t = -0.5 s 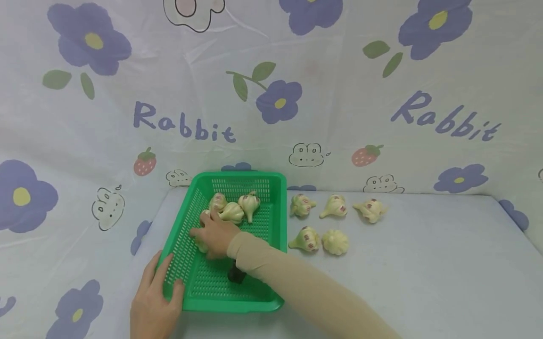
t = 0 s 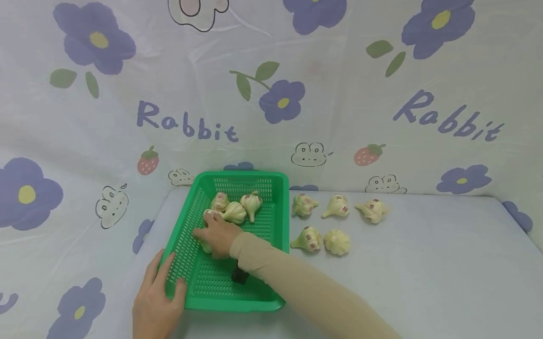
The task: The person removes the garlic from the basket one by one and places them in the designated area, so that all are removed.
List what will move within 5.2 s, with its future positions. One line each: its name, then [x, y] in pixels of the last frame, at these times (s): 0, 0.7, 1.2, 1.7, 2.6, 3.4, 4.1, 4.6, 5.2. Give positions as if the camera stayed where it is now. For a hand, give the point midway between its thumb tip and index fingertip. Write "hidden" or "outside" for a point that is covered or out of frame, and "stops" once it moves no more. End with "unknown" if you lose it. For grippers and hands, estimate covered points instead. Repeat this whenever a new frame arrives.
garlic bulb: [207, 245] [205, 244] [201, 237] [209, 233] [247, 226] [293, 228] [329, 234] [345, 241] [368, 234]
right hand: [215, 238] [214, 238] [210, 232] [217, 230] [252, 223] [292, 224] [325, 229] [337, 235] [359, 228]

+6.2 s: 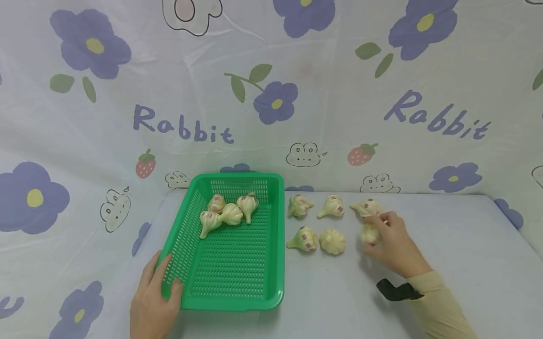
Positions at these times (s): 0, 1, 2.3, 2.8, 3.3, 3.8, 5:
right hand: [362, 227] [359, 233] [360, 222] [350, 221] [315, 224] [286, 230] [243, 216]

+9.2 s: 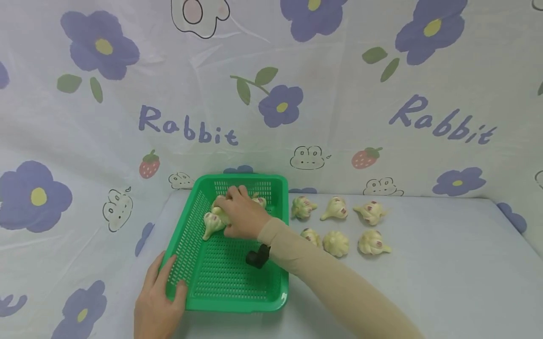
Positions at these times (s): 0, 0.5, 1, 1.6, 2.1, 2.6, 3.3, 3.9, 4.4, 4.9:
garlic bulb: [226, 216] [237, 215] [257, 220] [285, 231] [301, 237] [309, 251] [305, 274] [305, 275] [307, 276] [318, 273]
right hand: [231, 213] [242, 211] [261, 216] [284, 226] [300, 231] [304, 246] [305, 267] [306, 268] [306, 267] [305, 262]

